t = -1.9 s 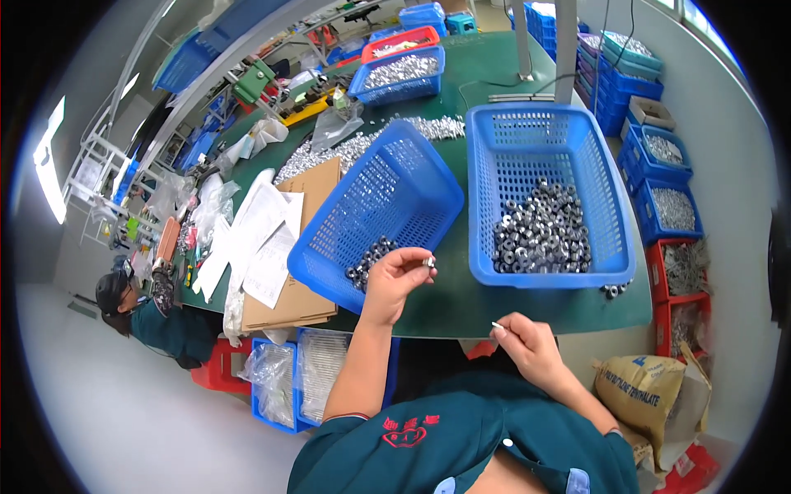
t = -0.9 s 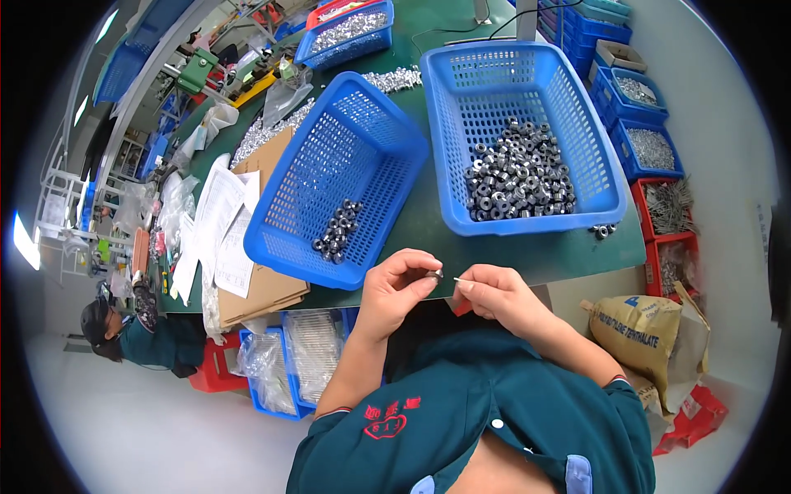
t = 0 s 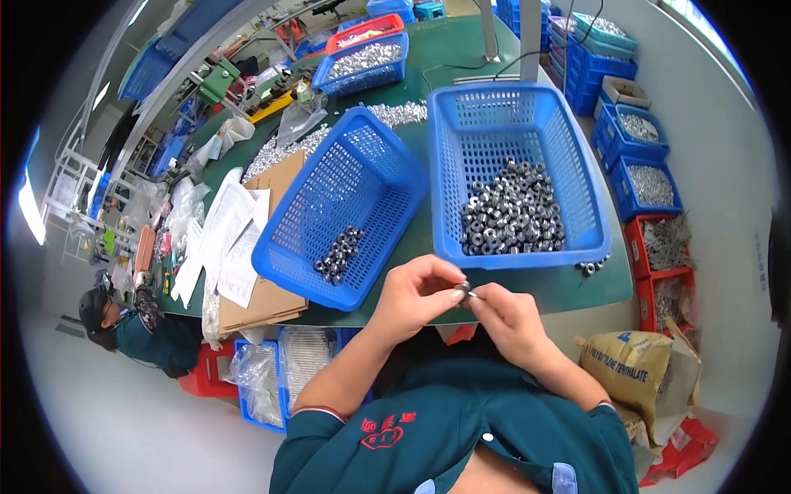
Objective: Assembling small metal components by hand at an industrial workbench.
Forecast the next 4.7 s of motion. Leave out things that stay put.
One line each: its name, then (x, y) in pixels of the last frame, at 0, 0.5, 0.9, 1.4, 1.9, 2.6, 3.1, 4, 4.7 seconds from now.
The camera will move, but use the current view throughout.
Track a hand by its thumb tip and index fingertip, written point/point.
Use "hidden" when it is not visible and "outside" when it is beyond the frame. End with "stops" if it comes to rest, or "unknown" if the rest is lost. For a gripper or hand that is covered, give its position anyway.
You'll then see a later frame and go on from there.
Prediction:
thin metal pin: (471, 294) (498, 311) (485, 315) (480, 318) (477, 317) (446, 313) (451, 317) hidden (501, 319)
shiny metal nut: hidden hidden hidden hidden (385, 227) (437, 310) (444, 317) hidden hidden
left hand: (458, 295)/(457, 280) (524, 217)/(533, 214) (352, 233)/(351, 232) (375, 225)/(379, 222) (380, 232)/(385, 221) (429, 316)/(431, 286) (436, 320)/(443, 291) (480, 283)/(533, 257) (444, 203)/(447, 192)
right hand: (474, 301)/(475, 304) (498, 316)/(495, 325) (486, 321)/(484, 325) (482, 323)/(480, 326) (478, 321)/(476, 324) (448, 319)/(454, 318) (456, 326)/(458, 326) (504, 299)/(506, 293) (503, 325)/(507, 322)

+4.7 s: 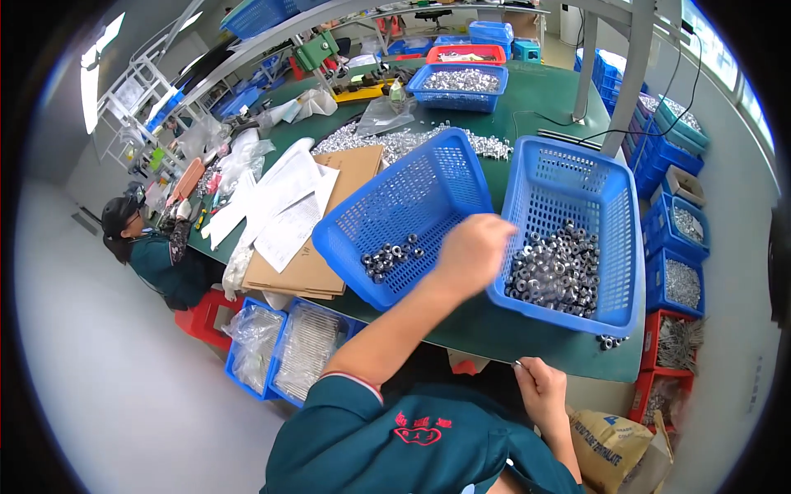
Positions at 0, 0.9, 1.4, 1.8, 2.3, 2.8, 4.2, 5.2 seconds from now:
thin metal pin: (518, 363) (491, 363) (476, 341) (481, 343) (489, 349) (551, 336) (509, 356) (481, 341)
shiny metal nut: hidden (420, 257) (465, 330) (475, 337) (483, 347) hidden hidden hidden
shiny metal nut: hidden hidden hidden hidden hidden hidden (424, 247) (476, 340)
left hand: (504, 242)/(510, 233) (422, 262)/(424, 249) (457, 329)/(465, 318) (467, 339)/(475, 325) (472, 347)/(491, 321) (544, 284)/(552, 283) (423, 247)/(427, 239) (470, 340)/(482, 332)
right hand: (518, 369)/(522, 367) (493, 367)/(496, 367) (481, 349)/(488, 352) (482, 348)/(486, 357) (490, 357)/(490, 361) (550, 345)/(554, 342) (511, 362)/(515, 362) (490, 353)/(491, 353)

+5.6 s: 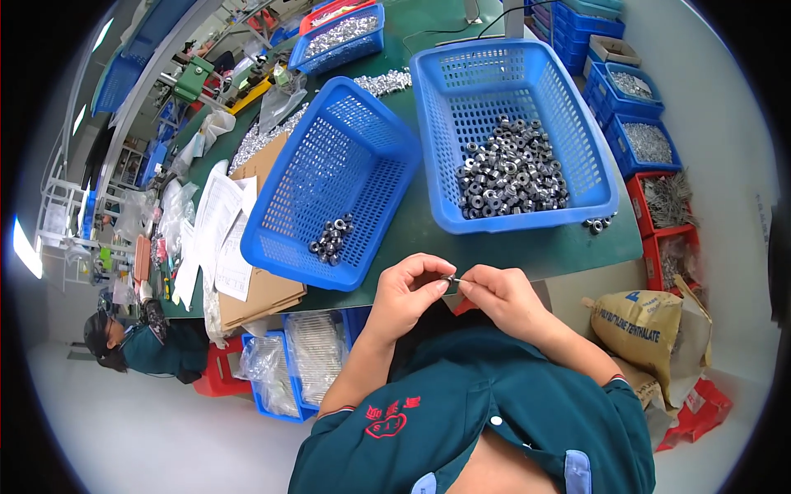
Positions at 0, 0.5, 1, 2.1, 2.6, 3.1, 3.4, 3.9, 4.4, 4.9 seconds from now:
thin metal pin: (456, 279) (458, 279) (488, 263) (504, 268) (507, 272) (498, 270) (504, 274) (502, 276) (501, 279) (487, 284)
shiny metal nut: (447, 279) (444, 274) (480, 259) hidden hidden hidden hidden hidden hidden hidden
small heap of metal nuts: (331, 238) (331, 238) (331, 238) (343, 220) (334, 240) (371, 184) stops
left hand: (444, 284)/(450, 266) (435, 279)/(442, 263) (475, 266)/(478, 246) (343, 235)/(337, 225) (372, 194)/(375, 174) (344, 249)/(341, 224) (363, 214)/(361, 200) (345, 239)/(342, 231) (354, 226)/(355, 218) (364, 223)/(359, 214)
right hand: (465, 287)/(466, 292) (464, 286)/(478, 289) (491, 267)/(487, 280) (504, 274)/(500, 286) (508, 275)/(503, 288) (500, 274)/(495, 286) (506, 277)/(501, 289) (505, 279)/(500, 291) (504, 284)/(499, 296) (492, 288)/(488, 299)

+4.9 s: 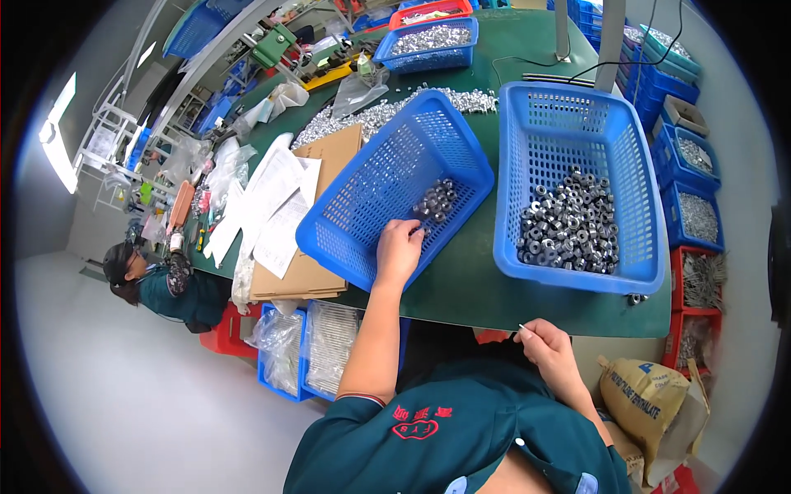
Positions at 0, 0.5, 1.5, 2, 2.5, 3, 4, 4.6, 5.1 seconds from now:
thin metal pin: (522, 326) (508, 323) (481, 317) (493, 324) (536, 326) (524, 323) (499, 314) (488, 316) (499, 319)
shiny metal nut: (420, 228) (437, 256) (474, 312) (487, 321) hidden hidden hidden hidden hidden
shiny metal nut: hidden hidden hidden hidden hidden hidden (472, 301) (482, 313) (484, 313)
left hand: (418, 234)/(415, 224) (438, 263)/(433, 248) (467, 318)/(469, 299) (477, 323)/(500, 289) (560, 243)/(571, 244) (426, 219)/(429, 206) (461, 299)/(474, 291) (477, 317)/(485, 301) (477, 317)/(488, 290)
right hand: (525, 331)/(517, 341) (509, 330)/(507, 335) (488, 322)/(481, 340) (509, 335)/(508, 327) (538, 332)/(542, 331) (527, 329)/(532, 328) (502, 321)/(508, 322) (490, 324)/(494, 334) (501, 325)/(501, 332)

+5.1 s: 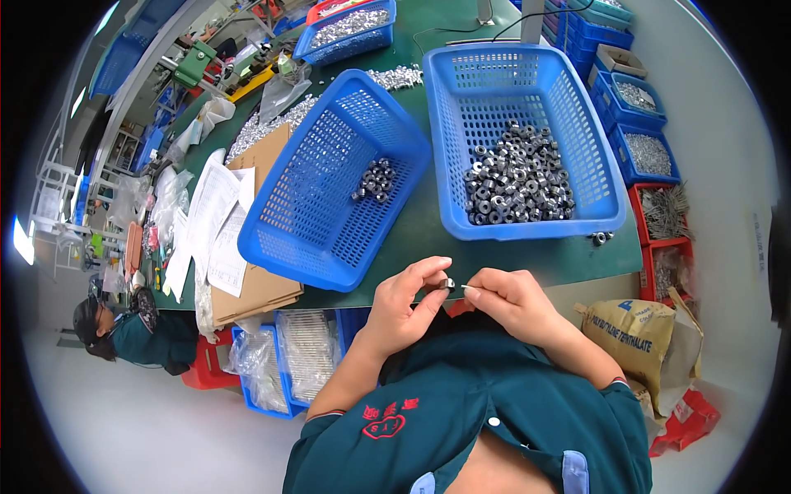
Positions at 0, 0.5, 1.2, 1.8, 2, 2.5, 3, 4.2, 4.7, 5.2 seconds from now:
thin metal pin: (465, 287) (476, 292) (522, 281) (502, 286) (501, 288) (493, 292) (458, 279) (452, 277) (504, 254) (508, 279)
shiny metal nut: (447, 284) (469, 290) hidden hidden hidden hidden hidden hidden hidden hidden
shiny metal nut: hidden hidden hidden hidden (385, 203) (390, 200) (433, 270) (443, 272) (489, 233) hidden
left hand: (441, 290)/(446, 260) (458, 295)/(483, 257) (511, 205)/(516, 198) (384, 198)/(377, 201) (386, 203)/(382, 201) (387, 204)/(393, 189) (425, 273)/(433, 263) (436, 279)/(442, 270) (484, 240)/(489, 229) (453, 168)/(454, 161)
right hand: (468, 293)/(470, 299) (490, 301)/(496, 301) (525, 286)/(529, 284) (505, 290)/(509, 291) (504, 293)/(508, 291) (496, 297)/(500, 297) (466, 287)/(475, 287) (460, 285)/(469, 288) (509, 257)/(502, 276) (510, 283)/(504, 297)

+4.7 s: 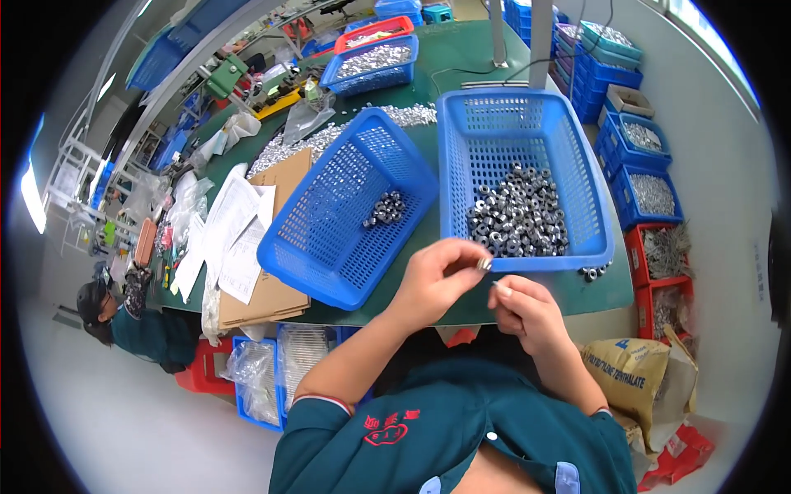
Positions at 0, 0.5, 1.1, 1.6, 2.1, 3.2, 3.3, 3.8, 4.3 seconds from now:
thin metal pin: (497, 284) (502, 310) (484, 317) (450, 312) (455, 318) (489, 313) (490, 320) (482, 320) (477, 322)
shiny metal nut: hidden hidden (368, 228) (424, 297) (445, 313) hidden hidden hidden hidden
left hand: (479, 270)/(485, 260) (458, 204)/(459, 197) (370, 230)/(364, 222) (418, 301)/(418, 285) (439, 319)/(441, 295) (492, 238)/(496, 236) (494, 237)/(496, 236) (379, 225)/(377, 219) (387, 246)/(384, 235)
right hand: (501, 287)/(494, 304) (503, 313)/(496, 326) (486, 322)/(481, 331) (453, 318)/(460, 319) (455, 322)/(465, 325) (492, 320)/(496, 317) (493, 326)/(496, 323) (485, 325)/(489, 323) (480, 327)/(486, 327)

